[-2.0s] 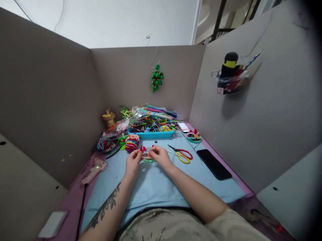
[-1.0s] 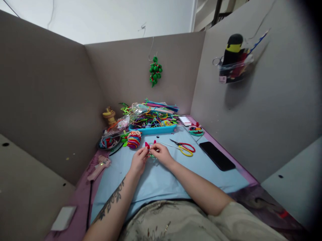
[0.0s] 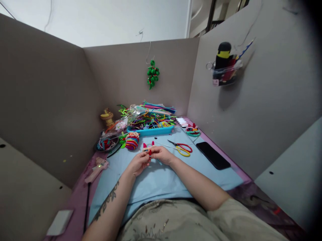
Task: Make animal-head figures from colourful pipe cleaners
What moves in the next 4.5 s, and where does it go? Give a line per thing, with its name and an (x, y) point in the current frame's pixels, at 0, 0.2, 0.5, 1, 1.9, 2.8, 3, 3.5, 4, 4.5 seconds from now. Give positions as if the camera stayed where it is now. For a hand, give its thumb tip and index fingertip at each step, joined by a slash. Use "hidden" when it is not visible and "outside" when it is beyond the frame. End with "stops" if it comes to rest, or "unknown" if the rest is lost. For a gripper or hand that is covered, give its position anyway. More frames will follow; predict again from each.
left hand: (151, 156)/(151, 155) (151, 155)/(150, 152) (149, 152)/(147, 152) (148, 152)/(145, 151) (149, 153)/(148, 151) (149, 154)/(150, 151) (149, 153)/(148, 150) (148, 150)/(149, 153) (149, 151)/(150, 155) (149, 153)/(149, 156)
right hand: (150, 157)/(147, 154) (150, 156)/(148, 154) (149, 154)/(149, 154) (148, 154)/(149, 153) (149, 153)/(150, 153) (151, 151)/(150, 153) (151, 151)/(150, 152) (150, 151)/(150, 150) stops

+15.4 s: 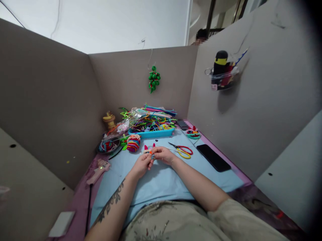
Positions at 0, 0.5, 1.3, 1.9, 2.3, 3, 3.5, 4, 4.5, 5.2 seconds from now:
pink hot glue gun: (99, 170) (99, 170) (99, 170) (99, 170) (99, 170) (99, 170) (101, 169) (110, 166) (120, 162) (133, 166)
left hand: (153, 155)/(152, 161) (154, 158)/(155, 160) (152, 154)/(154, 156) (154, 154)/(155, 157) (141, 153)/(141, 156) (122, 163)/(123, 166) (104, 169)/(96, 167) unknown
right hand: (154, 156)/(153, 154) (155, 156)/(155, 156) (154, 149)/(153, 149) (154, 150)/(153, 150) (153, 158)/(152, 159) (150, 168)/(149, 169) (150, 168)/(149, 170) (151, 162)/(149, 164) (150, 167)/(149, 170) (151, 158)/(151, 157)

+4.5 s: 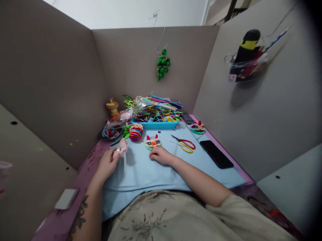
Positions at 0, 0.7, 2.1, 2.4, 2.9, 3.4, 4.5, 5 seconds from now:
small red and blue pipe-cleaner piece: (151, 149) (152, 146) (155, 144) stops
pink hot glue gun: (121, 149) (134, 154) (149, 161) stops
left hand: (118, 154)/(118, 149) (131, 159)/(130, 152) (143, 169)/(146, 162) stops
right hand: (151, 157)/(150, 159) (153, 148)/(152, 147) (155, 145)/(156, 143) stops

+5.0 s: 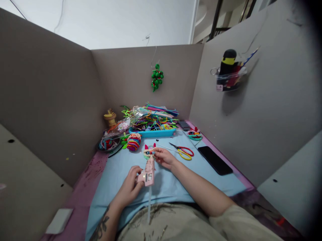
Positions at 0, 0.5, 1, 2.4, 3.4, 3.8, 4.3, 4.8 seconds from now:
small red and blue pipe-cleaner piece: (153, 153) (155, 154) (156, 150) (153, 143) hidden hidden (153, 143) (155, 144)
pink hot glue gun: (148, 173) (149, 174) (105, 167) (95, 172) stops
left hand: (142, 181)/(144, 173) (142, 182)/(143, 171) (101, 171)/(99, 168) (141, 152)/(144, 150) stops
right hand: (154, 154)/(154, 152) (157, 151)/(156, 149) (156, 149)/(156, 149) (152, 142)/(150, 142) (151, 146)/(151, 147) (152, 146)/(151, 147) (152, 144)/(149, 143) (151, 147)/(150, 146)

